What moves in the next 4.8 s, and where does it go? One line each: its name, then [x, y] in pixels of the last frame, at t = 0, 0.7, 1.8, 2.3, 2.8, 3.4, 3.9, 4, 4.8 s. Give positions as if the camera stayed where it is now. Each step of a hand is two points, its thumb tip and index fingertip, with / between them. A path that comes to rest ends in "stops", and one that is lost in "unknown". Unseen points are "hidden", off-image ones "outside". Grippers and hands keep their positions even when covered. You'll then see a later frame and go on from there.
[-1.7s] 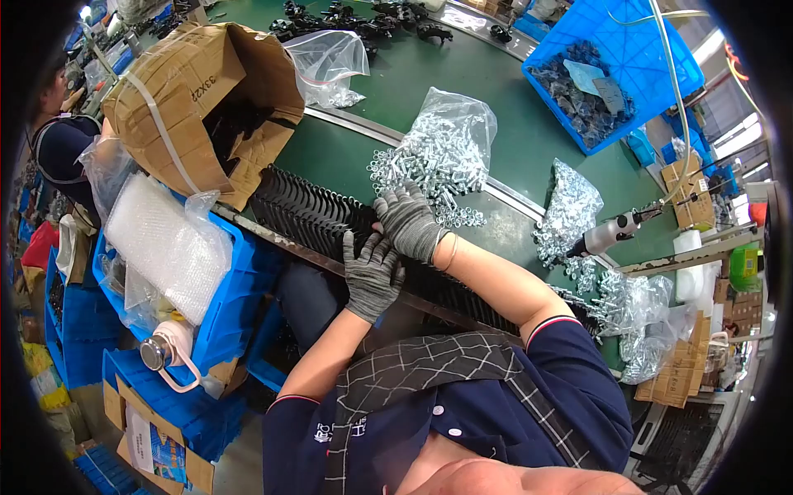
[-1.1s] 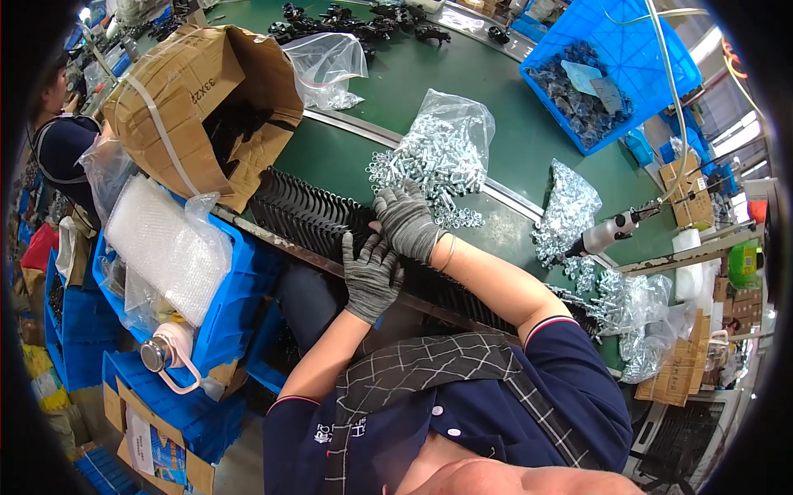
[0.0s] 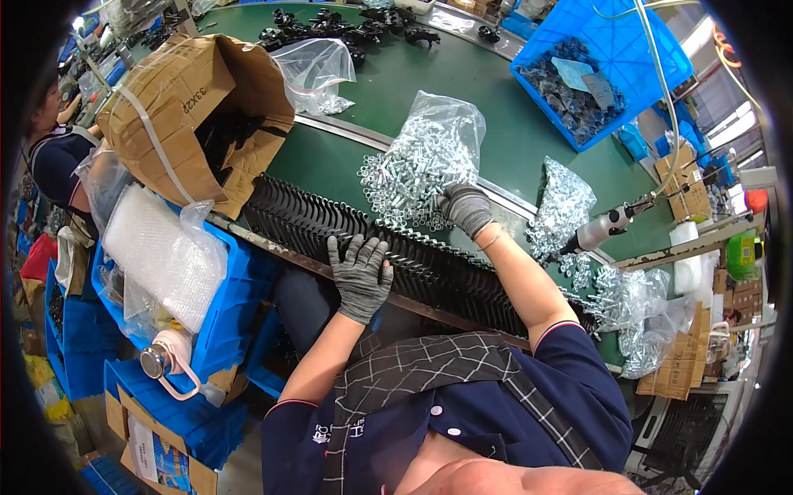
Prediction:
row of black curved levers: [409, 264] [409, 264] [421, 257] [430, 261] [432, 261] [416, 249] [408, 246] stops
left hand: [388, 262]/[383, 245] [374, 256]/[373, 245] [251, 197]/[247, 201] [254, 190]/[247, 198] [256, 191]/[251, 197] [241, 209]/[247, 198] [250, 230]/[243, 221] [249, 228]/[243, 220] [255, 179]/[268, 171]
right hand: [439, 197]/[447, 195] [388, 248]/[376, 236] [372, 270]/[360, 243] [372, 271]/[363, 242] [373, 270]/[366, 242] [288, 271]/[270, 228] [281, 265]/[257, 228] [281, 265]/[258, 227] unknown

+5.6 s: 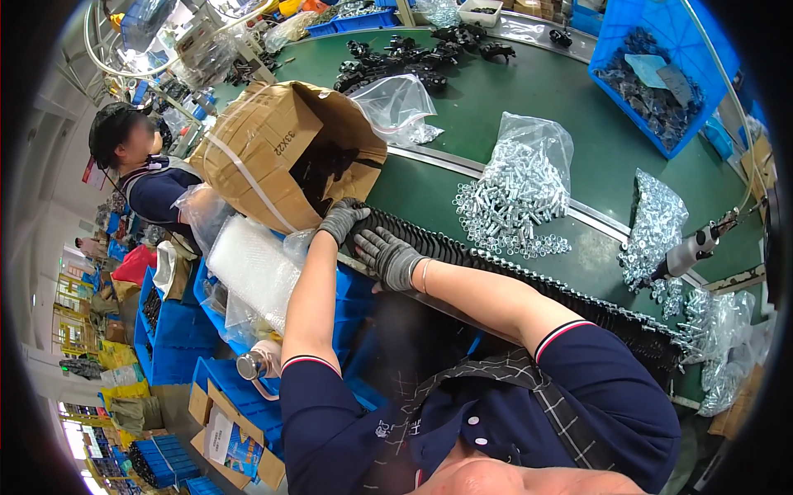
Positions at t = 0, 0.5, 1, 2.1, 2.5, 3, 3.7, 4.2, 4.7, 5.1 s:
row of black curved levers: [504, 272] [499, 275] [503, 268] [502, 275] [504, 281] [506, 286] [508, 280] [498, 295] stops
left hand: [368, 209]/[363, 205] [360, 212]/[355, 207] [352, 201]/[344, 196] [364, 205]/[347, 191] [366, 224]/[355, 203] [397, 267]/[396, 245] [404, 252]/[404, 231] [458, 288]/[465, 272] [453, 278]/[459, 267] [459, 279]/[465, 269]
right hand: [375, 290]/[358, 248] [388, 301]/[377, 252] [384, 289]/[371, 241] [387, 287]/[379, 239] [410, 300]/[408, 249] unknown

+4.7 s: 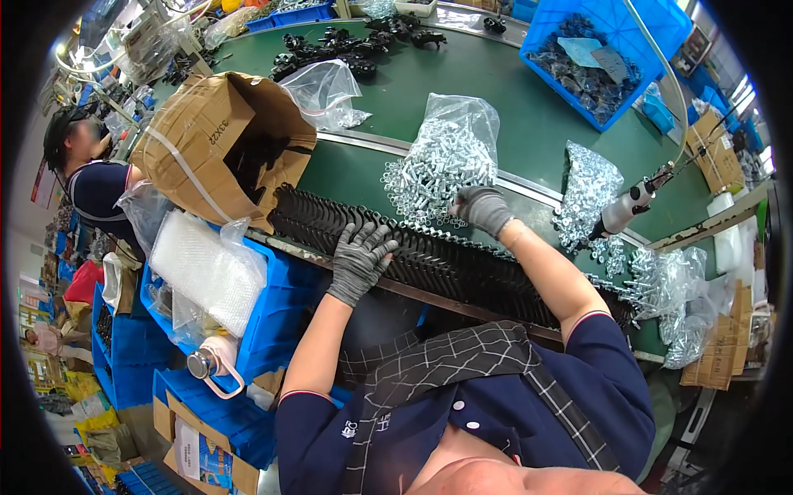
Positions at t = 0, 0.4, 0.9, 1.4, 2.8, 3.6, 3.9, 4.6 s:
handful of small silver fasteners: [457, 203] [465, 201] [468, 220] [464, 216] [391, 212] hidden hidden hidden
left hand: [387, 255]/[391, 243] [392, 255]/[397, 245] [397, 262]/[399, 245] stops
right hand: [454, 209]/[461, 205] [461, 206]/[462, 207] [473, 228]/[470, 224] [467, 222]/[466, 218] [392, 227]/[396, 210] [392, 227]/[398, 212] [389, 223]/[399, 211] [479, 198]/[478, 196]

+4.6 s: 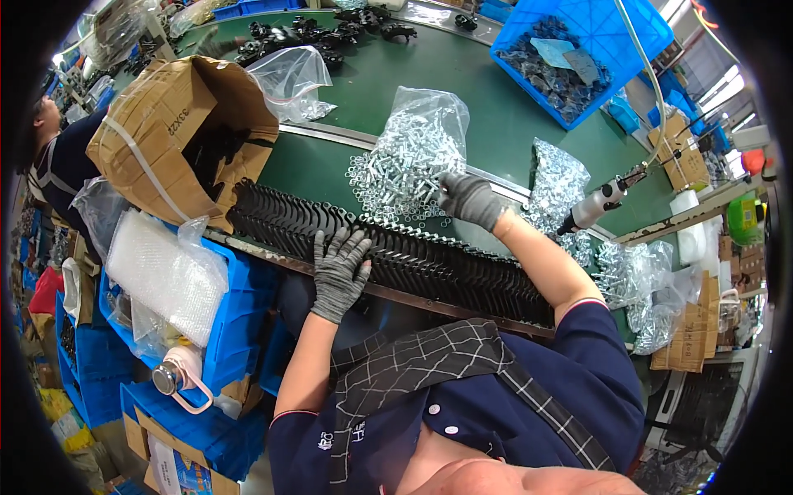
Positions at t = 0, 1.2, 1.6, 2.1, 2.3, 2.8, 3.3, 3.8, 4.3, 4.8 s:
handful of small silver fasteners: [442, 189] [448, 214] [359, 207] [354, 209] [351, 207] hidden hidden hidden hidden hidden
handful of small silver fasteners: hidden hidden hidden hidden hidden hidden hidden hidden [425, 182] [445, 218]
right hand: [447, 193]/[446, 191] [460, 222]/[454, 219] [364, 215]/[366, 209] [359, 218]/[359, 213] [358, 216]/[356, 207] [354, 219]/[355, 207] [350, 219]/[351, 204] [344, 217]/[350, 201] [430, 192]/[427, 189] [451, 225]/[451, 224]

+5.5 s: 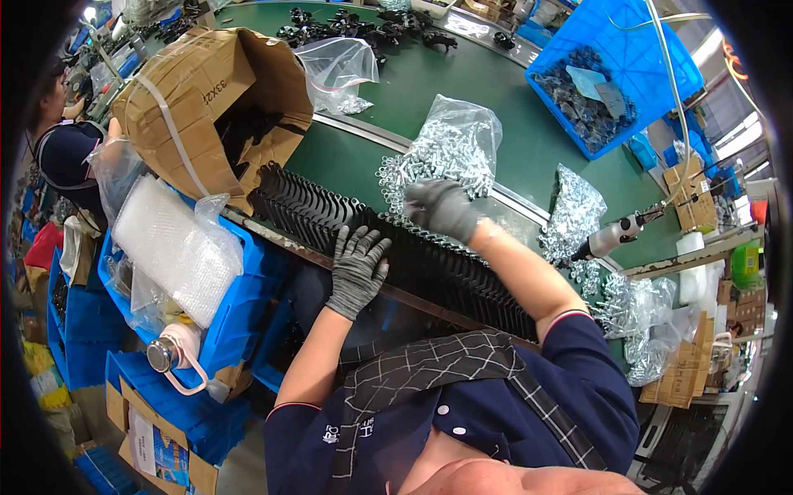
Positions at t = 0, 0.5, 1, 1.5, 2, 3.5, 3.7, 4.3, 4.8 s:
handful of small silver fasteners: [409, 203] [371, 202] hidden hidden hidden hidden hidden hidden hidden
handful of small silver fasteners: hidden hidden hidden hidden [438, 184] [373, 198] [366, 201] hidden hidden
right hand: [411, 210]/[413, 203] [372, 216]/[374, 207] [366, 216]/[372, 198] [360, 207]/[372, 193] [450, 194]/[440, 187] [374, 201]/[375, 194] [365, 206]/[368, 201] [361, 210]/[368, 198] [363, 208]/[365, 194]

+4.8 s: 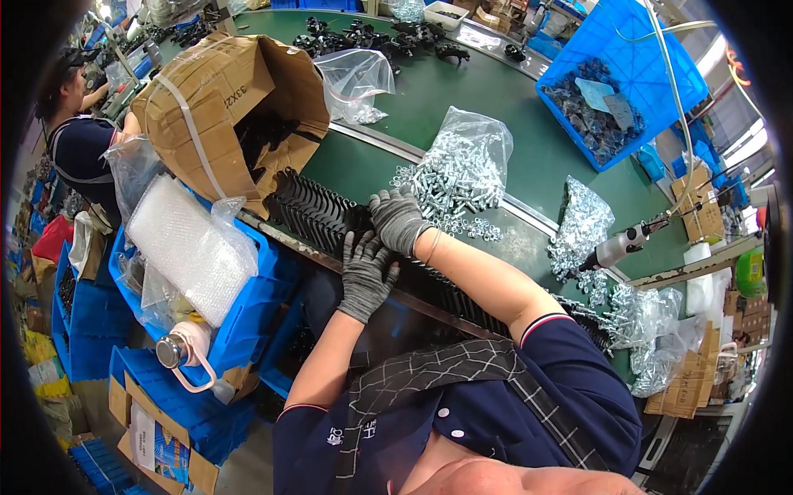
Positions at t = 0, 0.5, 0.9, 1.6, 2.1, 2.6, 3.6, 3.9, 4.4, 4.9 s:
handful of small silver fasteners: hidden hidden hidden [444, 198] [458, 202] [458, 231] [369, 202] [367, 210] hidden hidden
right hand: [376, 216]/[378, 202] [368, 216]/[378, 203] [388, 207]/[394, 199] [452, 206]/[449, 202] [460, 211]/[459, 210] [461, 237]/[453, 236] [371, 205]/[373, 198] [367, 210]/[365, 205] [354, 220]/[351, 216] [361, 214]/[360, 207]

